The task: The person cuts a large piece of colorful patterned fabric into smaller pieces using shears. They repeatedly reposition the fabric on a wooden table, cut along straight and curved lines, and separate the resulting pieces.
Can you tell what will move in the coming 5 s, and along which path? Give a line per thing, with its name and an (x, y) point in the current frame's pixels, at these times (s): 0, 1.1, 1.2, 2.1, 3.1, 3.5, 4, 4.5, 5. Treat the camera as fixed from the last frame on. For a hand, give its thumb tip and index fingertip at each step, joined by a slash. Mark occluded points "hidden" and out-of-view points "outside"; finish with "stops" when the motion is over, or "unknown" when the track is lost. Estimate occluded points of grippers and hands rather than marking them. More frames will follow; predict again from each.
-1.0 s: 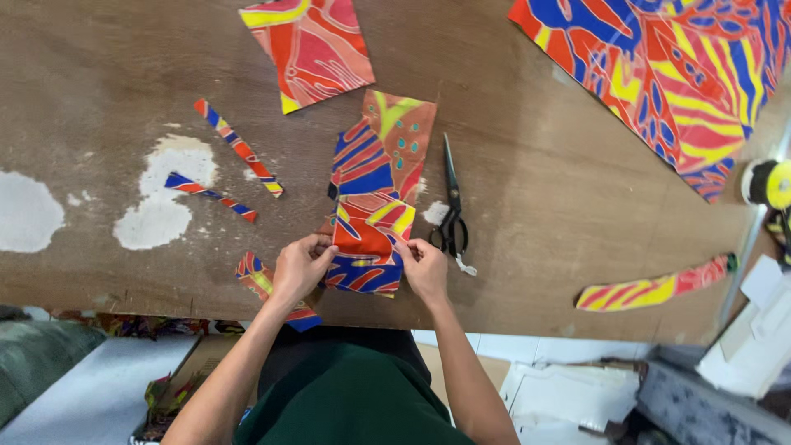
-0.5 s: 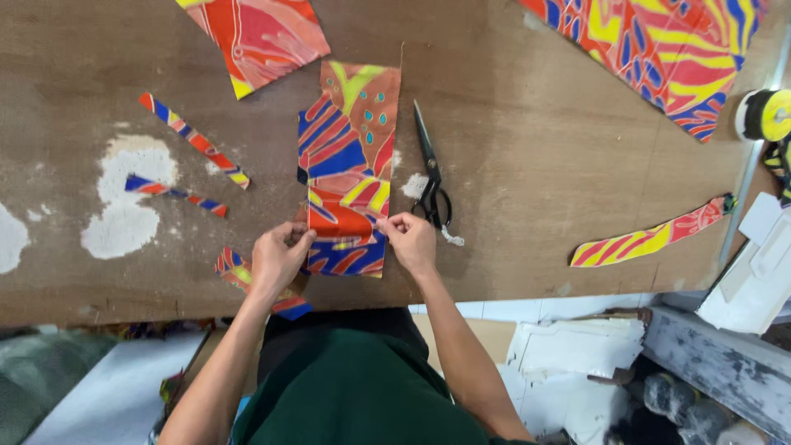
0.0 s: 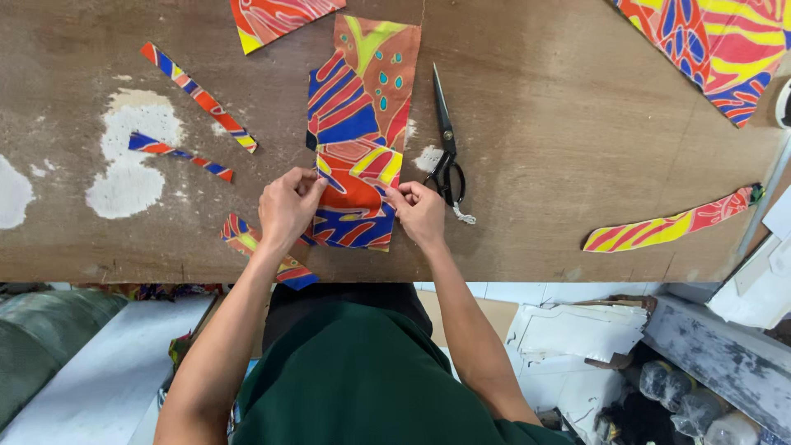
layered patterned fabric piece: (358, 136) (351, 139) (354, 136) (365, 133) (379, 165) stops
black-handled shears: (447, 148) (447, 148) (447, 148) (534, 135) (548, 136) (552, 124) stops
thin red, blue and yellow fabric strip: (200, 96) (200, 96) (200, 96) (200, 96) (200, 96) (200, 96) (200, 96) (200, 96) (206, 62)
short blue and red fabric strip: (182, 155) (182, 155) (182, 155) (182, 155) (182, 155) (182, 155) (182, 155) (183, 120) (191, 118)
wide multicolored fabric scrap: (262, 251) (262, 251) (262, 251) (262, 251) (262, 251) (264, 248) (277, 226) hidden hidden
left hand: (323, 183)/(314, 181) (386, 202)/(380, 166) (389, 205)/(389, 166) (407, 177)/(405, 133) (382, 234)/(396, 201) (291, 238)/(281, 209) (266, 192)/(258, 164) (242, 95)/(200, 52) (260, 95)/(217, 46)
right hand: (389, 190)/(392, 194) (410, 180)/(418, 187) (423, 176)/(429, 178) (507, 167)/(527, 161) (522, 165)/(551, 155) (508, 165)/(543, 145) (514, 155)/(550, 136) (518, 153)/(554, 136) (525, 150)/(558, 131)

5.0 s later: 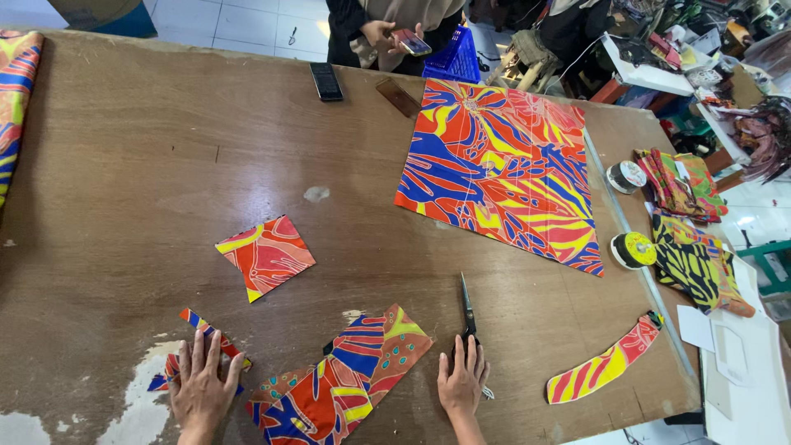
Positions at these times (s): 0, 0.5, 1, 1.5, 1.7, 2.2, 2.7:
layered patterned fabric piece: (340, 379) (340, 379) (340, 379) (340, 379) (340, 379) (340, 379) (323, 408)
thin red, blue and yellow fabric strip: (216, 337) (212, 357) outside outside outside hidden hidden
short blue and red fabric strip: (192, 381) (193, 397) outside hidden hidden hidden hidden
left hand: (241, 360)/(214, 333) (220, 372)/(215, 362) outside outside outside outside outside/(240, 435)
right hand: (443, 356)/(460, 337) (437, 365)/(454, 345) (426, 381)/(442, 361) (426, 381)/(442, 362) (427, 381)/(442, 362) (425, 385)/(443, 364) (322, 411)/(335, 393)

